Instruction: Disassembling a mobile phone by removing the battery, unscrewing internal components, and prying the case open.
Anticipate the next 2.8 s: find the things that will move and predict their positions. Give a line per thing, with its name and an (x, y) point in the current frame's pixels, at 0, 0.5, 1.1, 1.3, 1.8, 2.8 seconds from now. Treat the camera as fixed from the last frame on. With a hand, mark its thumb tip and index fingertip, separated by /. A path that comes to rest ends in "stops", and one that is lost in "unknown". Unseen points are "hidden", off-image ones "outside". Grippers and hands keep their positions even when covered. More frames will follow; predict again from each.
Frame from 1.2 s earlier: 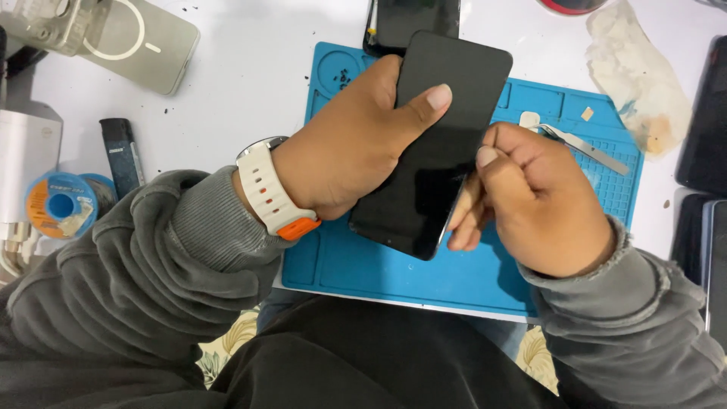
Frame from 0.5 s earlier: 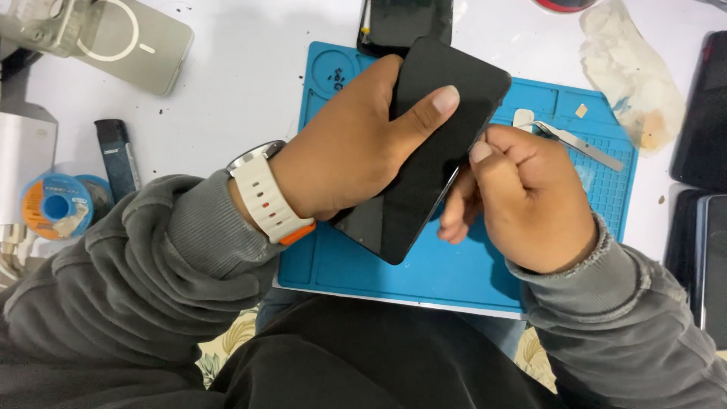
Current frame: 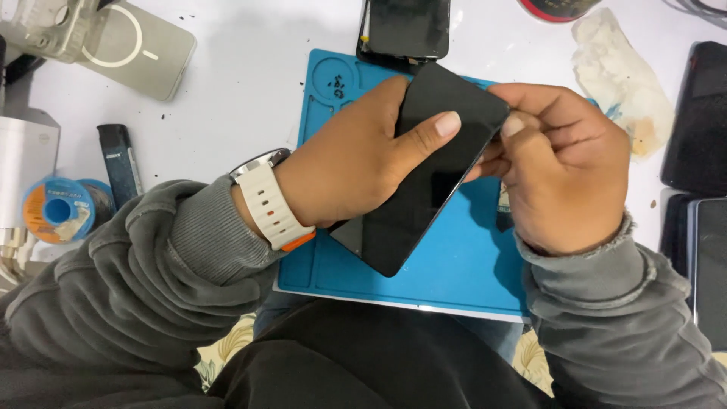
black smartphone: (416, 169) (408, 189) (391, 229) (414, 218) (448, 127) (444, 141)
left hand: (450, 126)/(422, 136) (458, 160)/(415, 165) (450, 232)/(405, 213) (453, 201)/(430, 190) (395, 45)/(399, 69) (401, 43)/(412, 61)
right hand: (514, 117)/(488, 100) (516, 172)/(473, 131) (491, 214)/(444, 157) (521, 198)/(471, 150) (522, 187)/(521, 135) (537, 192)/(512, 160)

